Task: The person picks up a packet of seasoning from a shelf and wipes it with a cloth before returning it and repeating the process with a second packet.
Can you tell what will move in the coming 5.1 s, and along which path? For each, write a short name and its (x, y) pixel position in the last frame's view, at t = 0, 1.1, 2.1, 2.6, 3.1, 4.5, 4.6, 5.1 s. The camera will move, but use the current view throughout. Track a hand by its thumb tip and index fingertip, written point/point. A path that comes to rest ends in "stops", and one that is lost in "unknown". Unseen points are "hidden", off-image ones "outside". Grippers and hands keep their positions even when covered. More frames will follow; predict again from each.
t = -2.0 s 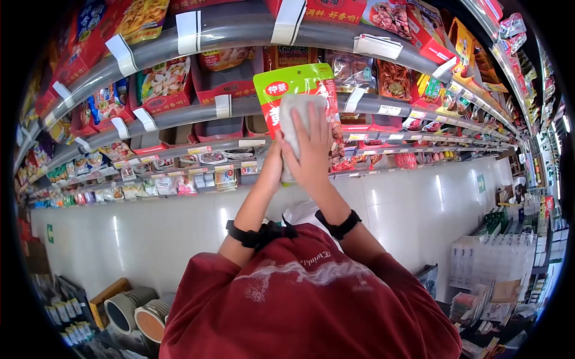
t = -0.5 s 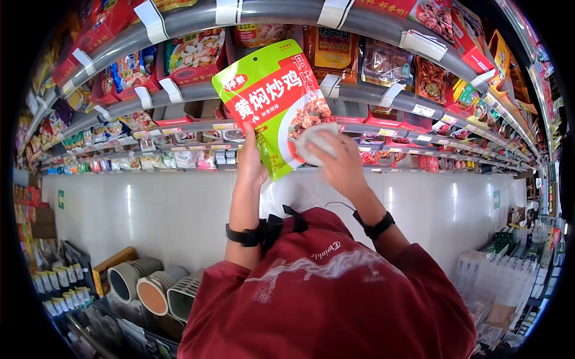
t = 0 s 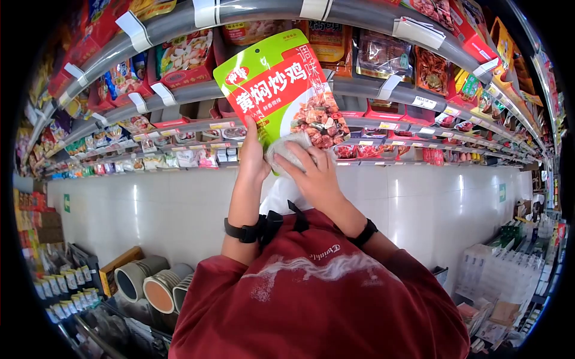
green and red seasoning packet: (282, 101) (290, 108) (306, 119) (257, 78) (253, 43) (268, 42) stops
light gray cloth: (289, 151) (356, 157) (312, 126) (368, 200) (359, 207) (436, 122) (452, 111) (461, 41)
left hand: (247, 114)/(271, 110) (261, 118)/(282, 115) (287, 128)/(285, 134) (219, 66)/(237, 68) (214, 14)/(214, 14) (434, 33)/(444, 18) (442, 30)/(449, 17) (439, 12)/outside
right hand: (299, 170)/(282, 156) (358, 175)/(352, 156) (326, 112)/(327, 90) (382, 185)/(383, 175) (375, 192)/(376, 184) (442, 111)/(441, 105) (453, 98)/(456, 89) (462, 15)/(466, 5)

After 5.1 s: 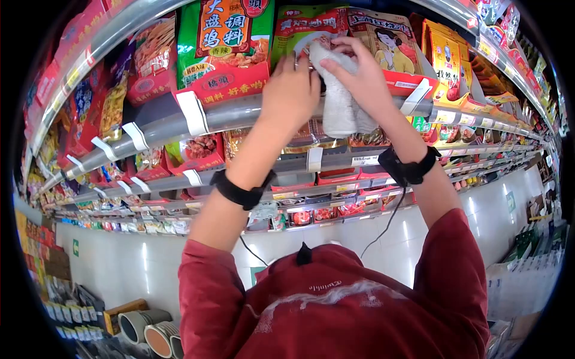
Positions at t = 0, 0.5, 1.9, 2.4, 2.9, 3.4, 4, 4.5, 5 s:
green and red seasoning packet: (308, 33) (305, 41) (365, 45) (371, 114) (336, 140) (329, 127) (310, 130) (324, 134) (325, 130)
light gray cloth: (340, 94) (340, 102) (393, 108) (391, 188) (379, 188) (343, 185) (365, 175) (340, 195) (394, 179)
left hand: (311, 72)/(301, 57) (309, 75)/(300, 76) (336, 61)/(303, 26) (359, 133)/(360, 128) (335, 158)/(337, 154) (323, 147)/(323, 141) (310, 148)/(309, 140) (313, 156)/(315, 148) (318, 153)/(315, 146)
right hand: (327, 62)/(340, 41) (313, 60)/(338, 31) (409, 57)/(411, 40) (417, 149)/(420, 136) (406, 169)/(421, 155) (339, 196)/(336, 178) (366, 177)/(360, 156) (338, 200)/(331, 186) (403, 173)/(422, 152)

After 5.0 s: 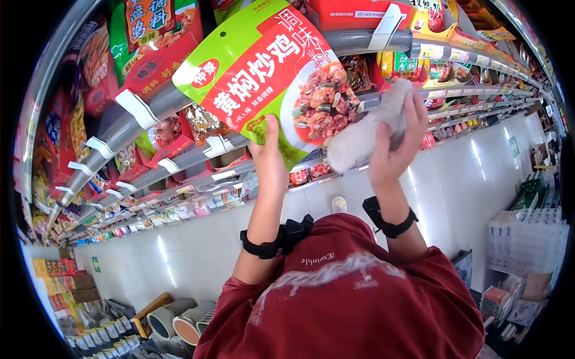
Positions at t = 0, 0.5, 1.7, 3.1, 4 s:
green and red seasoning packet: (271, 85) (301, 86) (307, 115) (301, 120) (307, 135)
light gray cloth: (368, 130) (336, 135) (308, 144) (286, 128) (346, 164)
left hand: (269, 113)/(271, 105) (278, 122)/(295, 110) (267, 137)/(298, 128) (270, 142)/(285, 133) (263, 136)/(282, 131)
right hand: (380, 121)/(400, 92) (325, 140)/(322, 117) (302, 165)/(290, 139) (285, 153)/(274, 126) (354, 126)/(348, 121)

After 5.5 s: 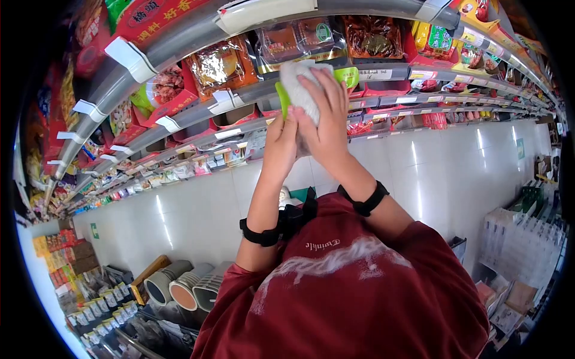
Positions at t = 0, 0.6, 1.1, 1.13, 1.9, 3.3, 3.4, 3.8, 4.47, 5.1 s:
green and red seasoning packet: (310, 103) (290, 109) (314, 103) (312, 104) (344, 116) (301, 92) (299, 90) (311, 91) (330, 104) (339, 76)
light gray cloth: (303, 94) (362, 106) (320, 102) (325, 104) (372, 138) (299, 142) (304, 146) (341, 123) (346, 140) (362, 136)
left hand: (292, 108)/(303, 107) (246, 100)/(263, 92) (285, 98)/(303, 100) (285, 97)/(304, 99) (300, 97)/(317, 102) (264, 93)/(279, 87) (261, 91)/(276, 86) (276, 89)/(294, 89) (281, 87)/(303, 93) (310, 99)/(313, 101)
right hand: (296, 108)/(304, 77) (380, 91)/(384, 80) (310, 109)/(326, 76) (319, 104)/(336, 74) (403, 95)/(390, 95) (300, 155)/(288, 130) (305, 158)/(293, 136) (335, 127)/(358, 99) (368, 100)/(362, 92) (387, 101)/(377, 95)

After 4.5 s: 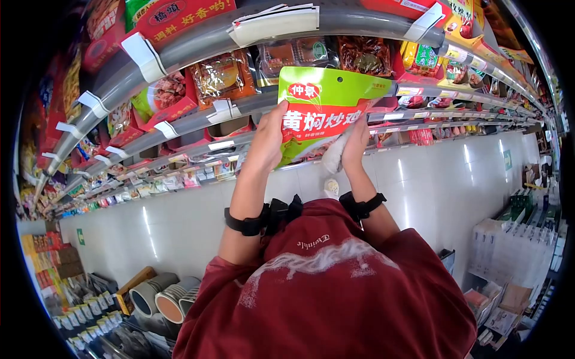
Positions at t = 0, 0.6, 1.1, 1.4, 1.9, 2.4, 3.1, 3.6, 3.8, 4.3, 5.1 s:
green and red seasoning packet: (323, 117) (333, 91) (331, 96) (325, 92) (316, 94) (325, 97) (293, 105) (182, 128) (152, 125) (162, 93) (164, 91)
light gray cloth: (337, 151) (352, 147) (381, 134) (333, 123) (340, 151) (388, 141) (325, 159) (337, 169) (347, 179) (367, 188) (372, 149)
left hand: (282, 98)/(300, 105) (306, 110)/(308, 114) (304, 114)/(311, 117) (298, 110)/(315, 115) (284, 105)/(307, 109) (290, 109)/(307, 116) (264, 120)/(289, 121) (158, 144)/(171, 139) (128, 134)/(138, 130) (127, 86)/(123, 86) (137, 97)/(125, 95)
right hand: (359, 114)/(352, 107) (376, 114)/(367, 109) (387, 126)/(400, 114) (320, 137)/(328, 108) (331, 165)/(321, 155) (380, 144)/(399, 121) (317, 173)/(305, 163) (350, 162)/(343, 148) (362, 169)/(357, 152) (385, 179)/(385, 163) (392, 136)/(399, 123)

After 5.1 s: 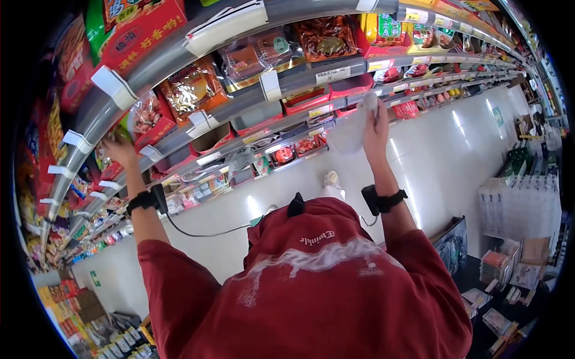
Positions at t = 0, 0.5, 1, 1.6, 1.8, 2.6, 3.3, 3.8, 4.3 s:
green and red seasoning packet: hidden outside outside outside outside outside outside outside (289, 82)
light gray cloth: (352, 128) (329, 91) (338, 75) (343, 84) (342, 119) (353, 126) (365, 119) (367, 110) (356, 132)
left hand: (118, 128)/(106, 128) (315, 143)/(312, 121) (347, 141)/(335, 106) (323, 128)/(324, 110) (245, 5)/outside outside outside outside (271, 119)/(261, 105)
right hand: (370, 111)/(374, 97) (348, 75)/(359, 63) (357, 66)/(371, 54) (361, 80)/(373, 67) (355, 109)/(361, 93) (368, 115)/(366, 98) (379, 111)/(379, 92) (387, 83)/(385, 68) (333, 113)/(334, 86)

